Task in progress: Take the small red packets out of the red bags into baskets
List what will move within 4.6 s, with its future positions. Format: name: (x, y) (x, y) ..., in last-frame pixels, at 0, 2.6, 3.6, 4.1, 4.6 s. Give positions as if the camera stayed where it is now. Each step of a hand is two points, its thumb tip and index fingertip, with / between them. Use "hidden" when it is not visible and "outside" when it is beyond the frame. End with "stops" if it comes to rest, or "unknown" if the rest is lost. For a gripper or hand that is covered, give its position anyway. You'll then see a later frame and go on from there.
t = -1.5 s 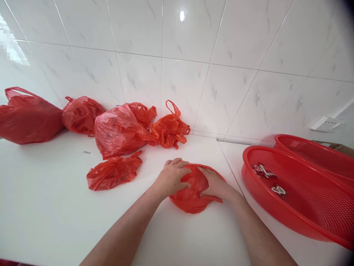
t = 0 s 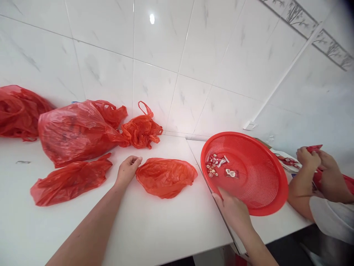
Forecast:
red perforated plastic basket: (244, 173) (245, 183) stops
handful of small red packets: (216, 163) hidden (159, 175) stops
left hand: (142, 158)/(141, 162) (146, 162)/(145, 162) (147, 164)/(145, 163) stops

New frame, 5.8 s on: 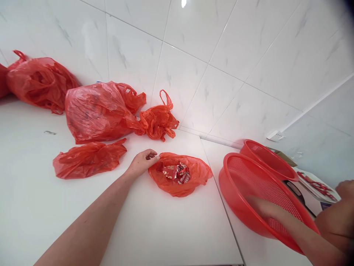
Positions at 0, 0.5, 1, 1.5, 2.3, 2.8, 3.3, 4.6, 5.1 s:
red plastic bag: (180, 175) (180, 175) (180, 175) (179, 176) (194, 163) (188, 174) (184, 171) (177, 157) (181, 159)
left hand: (160, 157)/(158, 156) (160, 158)/(158, 156) (159, 156)/(158, 155) (160, 161)/(160, 153) (163, 132)/(164, 126) (157, 148)/(160, 119) (179, 167)/(181, 159) (168, 143)/(169, 143) (171, 145)/(172, 146)

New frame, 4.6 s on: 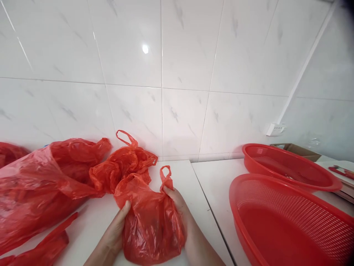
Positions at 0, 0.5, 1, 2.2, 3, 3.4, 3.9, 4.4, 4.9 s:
red plastic bag: (152, 223) (154, 229) (151, 242) (159, 231) (159, 225) (160, 226) (160, 228) (160, 226) (165, 208)
left hand: (135, 202)/(141, 197) (139, 205)/(145, 202) (138, 206)/(147, 204) (160, 201)/(160, 186) (154, 189)/(161, 186) (153, 189)/(157, 184) (156, 194)/(153, 194) (155, 194)/(152, 196) (140, 187)/(141, 196)

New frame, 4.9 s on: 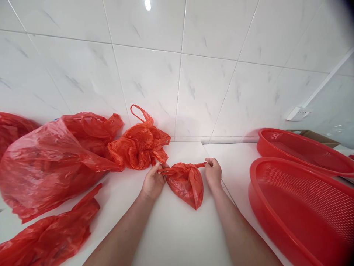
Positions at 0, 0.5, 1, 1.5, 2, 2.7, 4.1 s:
red plastic bag: (186, 183) (187, 192) (174, 237) outside outside hidden hidden
red plastic bag: hidden hidden hidden hidden hidden (161, 157) (182, 166)
left hand: (160, 163)/(162, 171) (186, 182)/(180, 164) (169, 214)/(167, 214) (75, 252)/(62, 221) outside (157, 161)/(159, 145) (168, 161)/(167, 168)
right hand: (208, 165)/(206, 161) (186, 169)/(184, 170) (190, 166)/(187, 166) (187, 170)/(183, 169) (183, 171)/(181, 165) (163, 180)/(161, 160) (205, 158)/(205, 160)

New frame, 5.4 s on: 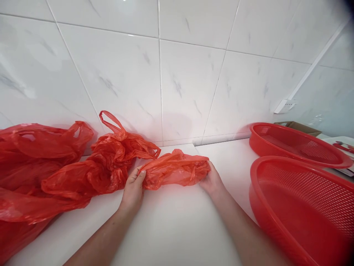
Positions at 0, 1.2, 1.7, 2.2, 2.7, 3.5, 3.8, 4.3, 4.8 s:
red plastic bag: (175, 169) (171, 177) stops
left hand: (147, 169)/(148, 166) (145, 170)/(143, 179) (143, 171)/(145, 179) (145, 170)/(145, 180) (145, 171)/(146, 179) (145, 171)/(146, 180) (145, 171)/(147, 178) (144, 170)/(146, 179) (143, 170)/(147, 175)
right hand: (202, 160)/(197, 160) (200, 162)/(197, 161) (200, 161)/(197, 161) (200, 161)/(196, 161) (200, 161)/(196, 161) (200, 161)/(196, 161) (201, 160)/(196, 161) (198, 165)/(196, 157) (195, 165)/(195, 160)

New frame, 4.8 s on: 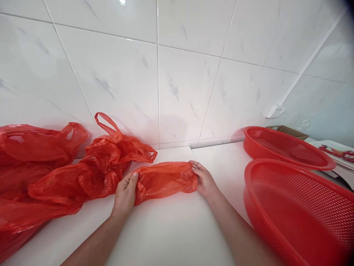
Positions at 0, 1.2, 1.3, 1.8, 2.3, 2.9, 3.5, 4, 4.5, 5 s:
red plastic bag: (165, 180) (167, 180) (167, 180) (173, 192) (164, 222) (167, 227) (171, 226) (171, 231) (173, 220) (174, 213)
left hand: (138, 173)/(142, 179) (139, 173)/(143, 180) (139, 173)/(142, 180) (147, 194)/(152, 199) (109, 222)/(103, 205) (161, 249)/(162, 224) (155, 263)/(168, 214) (177, 239)/(182, 228) (162, 226)/(154, 203) (164, 231)/(153, 205)
right hand: (191, 168)/(191, 163) (200, 161)/(192, 162) (199, 161)/(193, 162) (172, 193)/(167, 188) unknown

